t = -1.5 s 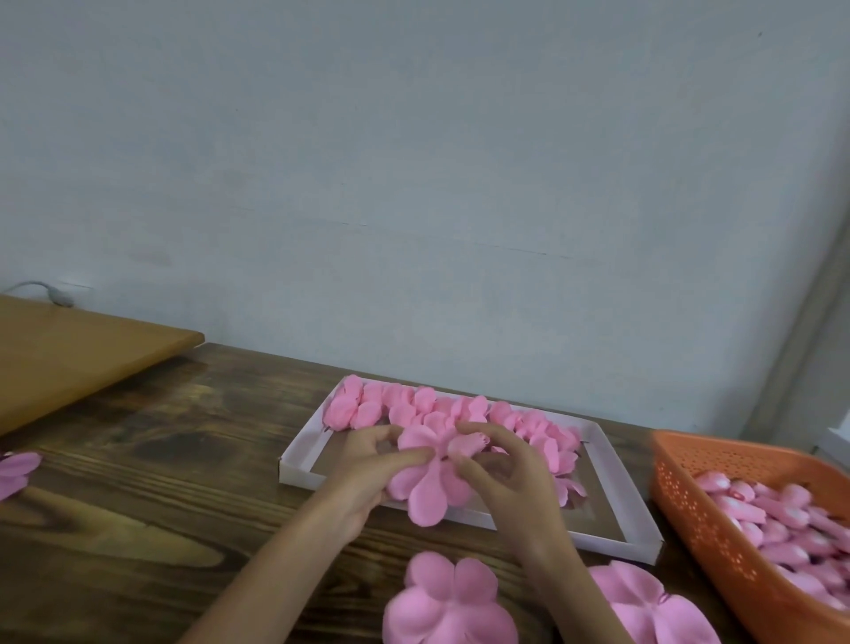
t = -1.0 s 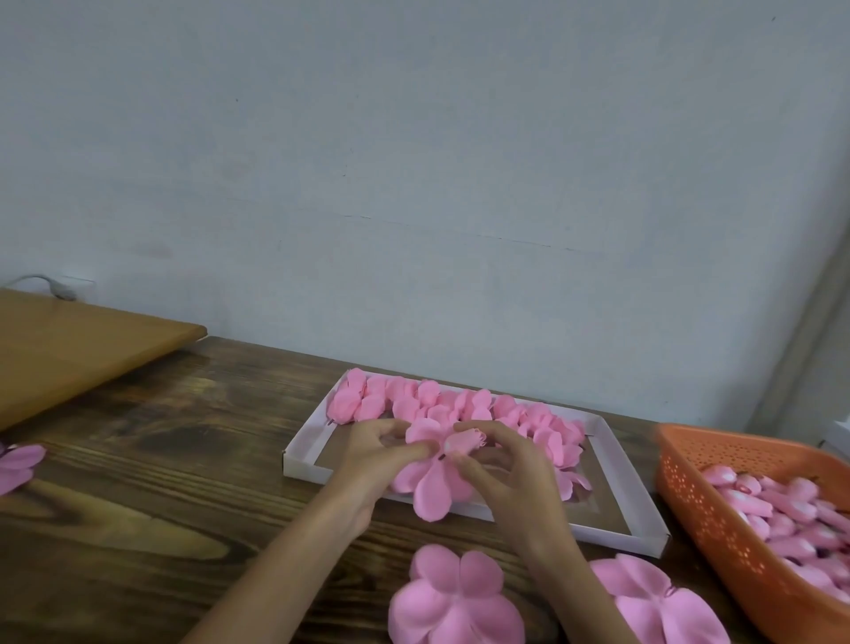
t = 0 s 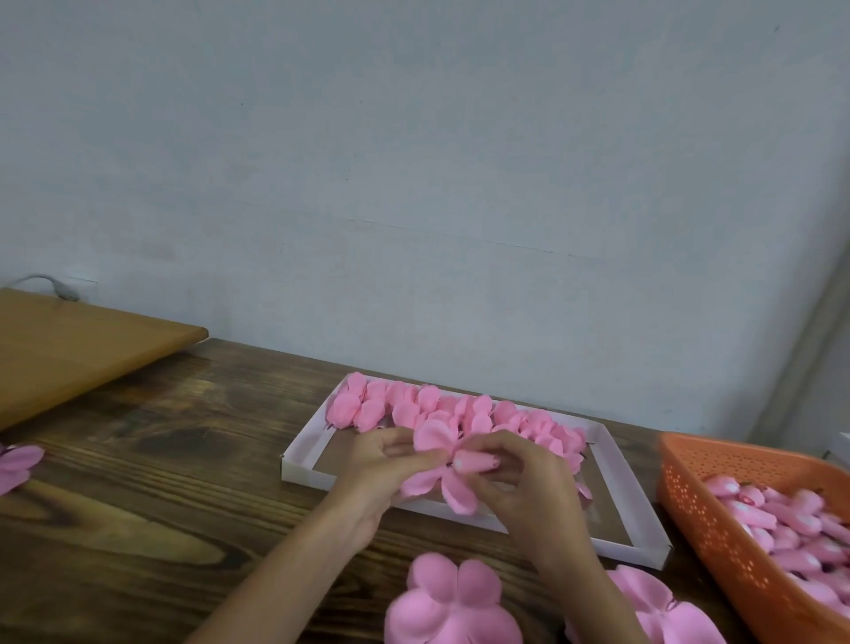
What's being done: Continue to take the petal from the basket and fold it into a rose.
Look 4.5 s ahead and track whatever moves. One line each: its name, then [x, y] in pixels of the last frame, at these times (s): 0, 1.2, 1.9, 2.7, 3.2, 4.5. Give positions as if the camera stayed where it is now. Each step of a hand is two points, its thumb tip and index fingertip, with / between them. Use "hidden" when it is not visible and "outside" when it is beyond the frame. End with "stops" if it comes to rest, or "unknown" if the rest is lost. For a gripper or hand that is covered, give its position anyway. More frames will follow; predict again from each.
pink foam rose bud: [465, 461] [467, 442] [476, 444] [483, 451] [480, 458] [475, 469]
pink five-lobed petal piece: [436, 470] [449, 478] [459, 487] [462, 489] [454, 487] [393, 551]
left hand: [449, 457]/[438, 442] [455, 431]/[457, 436] [461, 434]/[461, 431] [474, 439]/[476, 429] [466, 439]/[473, 432] [427, 478]/[441, 468]
right hand: [462, 476]/[462, 453] [456, 458]/[478, 422] [461, 448]/[481, 434] [457, 459]/[481, 443] [463, 469]/[481, 449] [477, 464]/[486, 440]

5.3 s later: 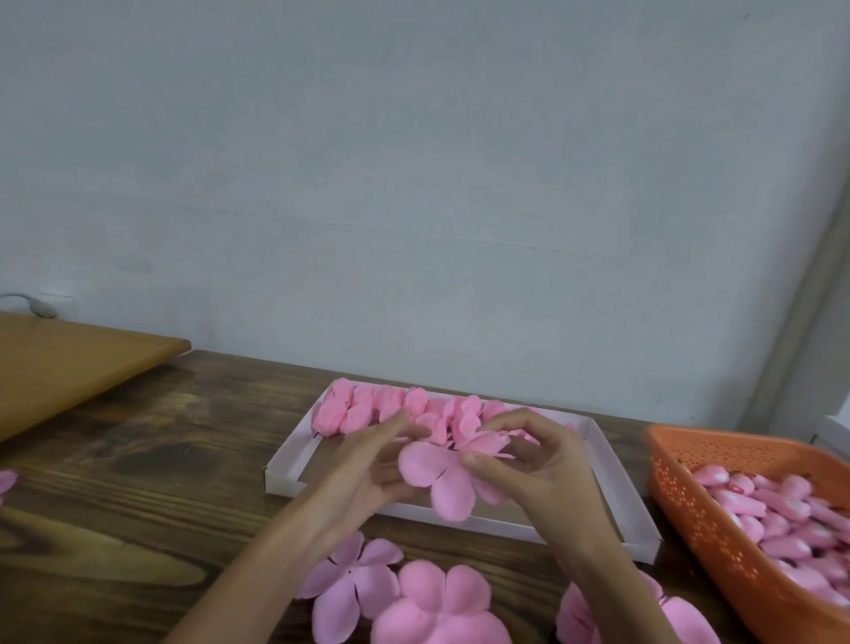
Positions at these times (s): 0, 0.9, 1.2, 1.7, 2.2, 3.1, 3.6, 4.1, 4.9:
pink foam rose bud: [465, 458] [451, 465] [455, 466] [477, 446] [460, 460] [416, 480] [388, 470] [388, 461] [400, 447]
left hand: [421, 415]/[432, 434] [436, 449]/[436, 424] [449, 441]/[448, 447] [445, 466]/[441, 453] [444, 440]/[440, 447] [399, 414]/[445, 453] [374, 409]/[412, 461] [350, 407]/[385, 466] [344, 402]/[414, 443]
right hand: [466, 459]/[480, 438] [437, 475]/[463, 452] [433, 476]/[463, 454] [469, 443]/[498, 436] [444, 465]/[473, 450] [399, 493]/[414, 469] [392, 512]/[399, 498] [398, 514]/[375, 500] [412, 510]/[391, 503]

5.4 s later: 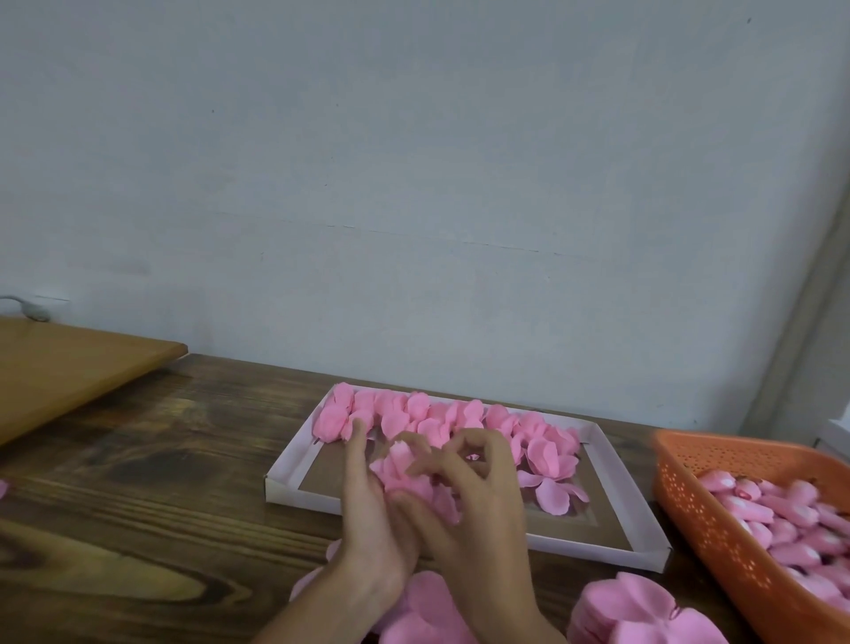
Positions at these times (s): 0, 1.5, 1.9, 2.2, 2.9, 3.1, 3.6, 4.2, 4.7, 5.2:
pink foam rose bud: [405, 474] [383, 481] [375, 479] [383, 479] [376, 474] [384, 476] [397, 481] [414, 479] stops
left hand: [372, 415]/[438, 452] [361, 414]/[404, 463] [340, 413]/[400, 458] [353, 409]/[409, 462] [338, 411]/[399, 464] [345, 407]/[406, 466] [374, 399]/[436, 433] [453, 527]/[445, 454] [455, 519]/[442, 469] [450, 507]/[435, 506]
right hand: [394, 497]/[407, 463] [402, 510]/[405, 503] [400, 515]/[392, 497] [406, 501]/[399, 488] [388, 506]/[385, 500] [392, 504]/[394, 492] [404, 494]/[390, 450] [429, 484]/[412, 443] [444, 477]/[411, 460] [452, 497]/[409, 474]

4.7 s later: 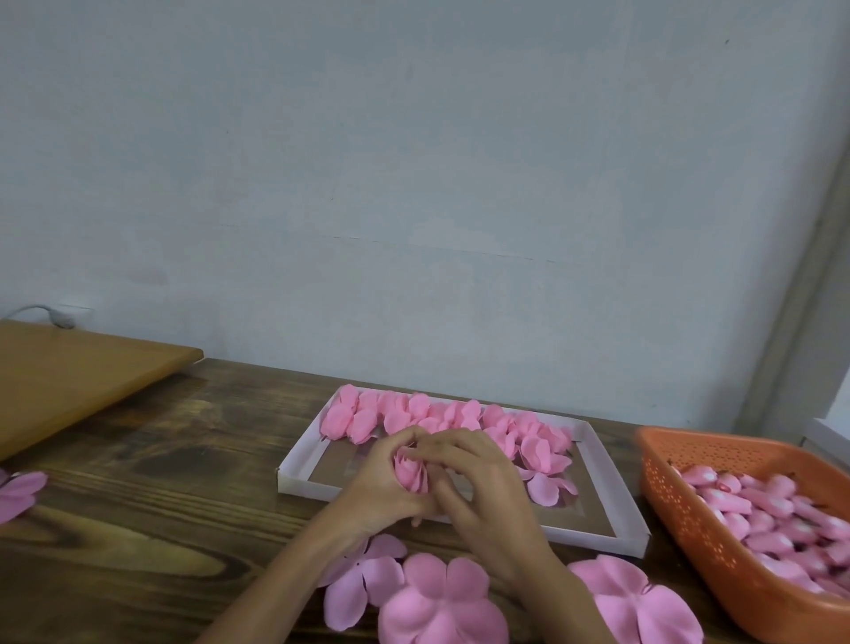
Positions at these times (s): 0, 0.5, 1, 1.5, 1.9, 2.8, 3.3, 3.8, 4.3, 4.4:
pink foam rose bud: [412, 469] [407, 472] [397, 465] [394, 453] [393, 455] [398, 460] [393, 459] [346, 447] [342, 443] [341, 442]
left hand: [448, 505]/[438, 461] [443, 494]/[431, 493] [435, 438]/[423, 431] [448, 448]/[427, 467] [434, 428]/[435, 462] [429, 420]/[433, 459] [422, 419]/[428, 458] [377, 407]/[363, 456] stops
right hand: [437, 466]/[408, 451] [444, 484]/[406, 464] [390, 488]/[395, 449] [409, 467]/[395, 486] [392, 478]/[378, 456] [395, 473]/[383, 462] [397, 467]/[389, 471] [394, 517]/[394, 526] [374, 561]/[391, 551] [368, 549]/[379, 552]

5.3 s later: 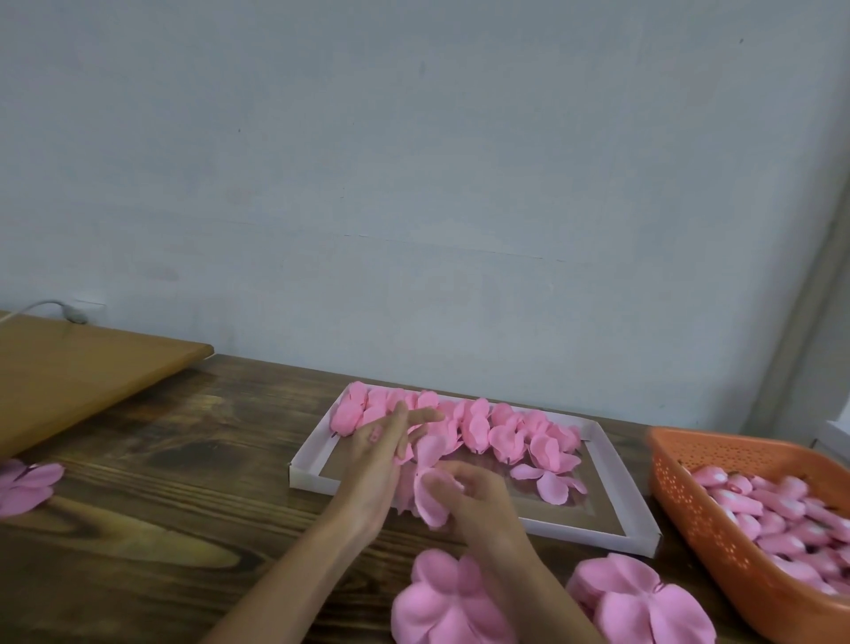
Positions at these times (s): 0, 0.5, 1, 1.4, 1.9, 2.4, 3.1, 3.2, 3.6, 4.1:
pink foam rose bud: [398, 454] [408, 458] [406, 457] [410, 459] [419, 462] [426, 465] [420, 463] [417, 461] [450, 438] [461, 435]
pink five-lobed petal piece: [428, 478] [435, 482] [433, 482] [435, 479] [449, 480] [447, 489] [443, 498] [444, 498] [451, 477] [445, 464]
left hand: [404, 401]/[427, 443] [413, 401]/[396, 459] [416, 404]/[416, 464] [422, 405]/[447, 436] [437, 411]/[433, 466] [441, 420]/[463, 410] [419, 406]/[445, 405] [411, 400]/[446, 403] [435, 423]/[447, 432] [436, 444]/[427, 421]
right hand: [428, 482]/[426, 502] [440, 473]/[434, 494] [436, 467]/[425, 486] [440, 465]/[433, 490] [438, 450]/[458, 498] [447, 456]/[451, 463] [413, 472]/[419, 446] [409, 477]/[418, 446] [437, 455]/[454, 419] [447, 455]/[457, 428]

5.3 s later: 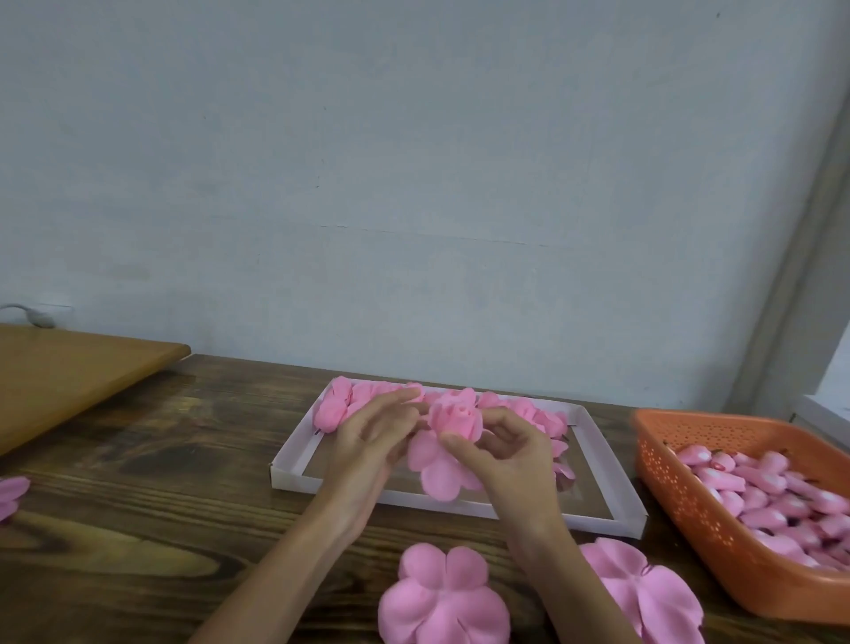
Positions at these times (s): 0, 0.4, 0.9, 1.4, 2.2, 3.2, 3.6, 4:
pink foam rose bud: [457, 418] [459, 425] [409, 449] [398, 460] [366, 450] [403, 460] [380, 460] [382, 455]
pink five-lobed petal piece: [444, 459] [442, 461] [409, 496] [417, 512] [381, 494] [409, 478] [400, 478] [399, 465]
left hand: [416, 411]/[420, 396] [421, 425]/[427, 427] [384, 399]/[420, 437] [387, 404]/[419, 443] [345, 394]/[381, 437] [409, 412]/[433, 444] [362, 391]/[385, 435] [356, 394]/[394, 424]
right hand: [442, 436]/[454, 420] [446, 442]/[454, 421] [395, 469]/[406, 446] [390, 480]/[408, 453] [400, 495]/[383, 493] [399, 472]/[419, 454] [385, 486]/[426, 464] [385, 468]/[397, 467]

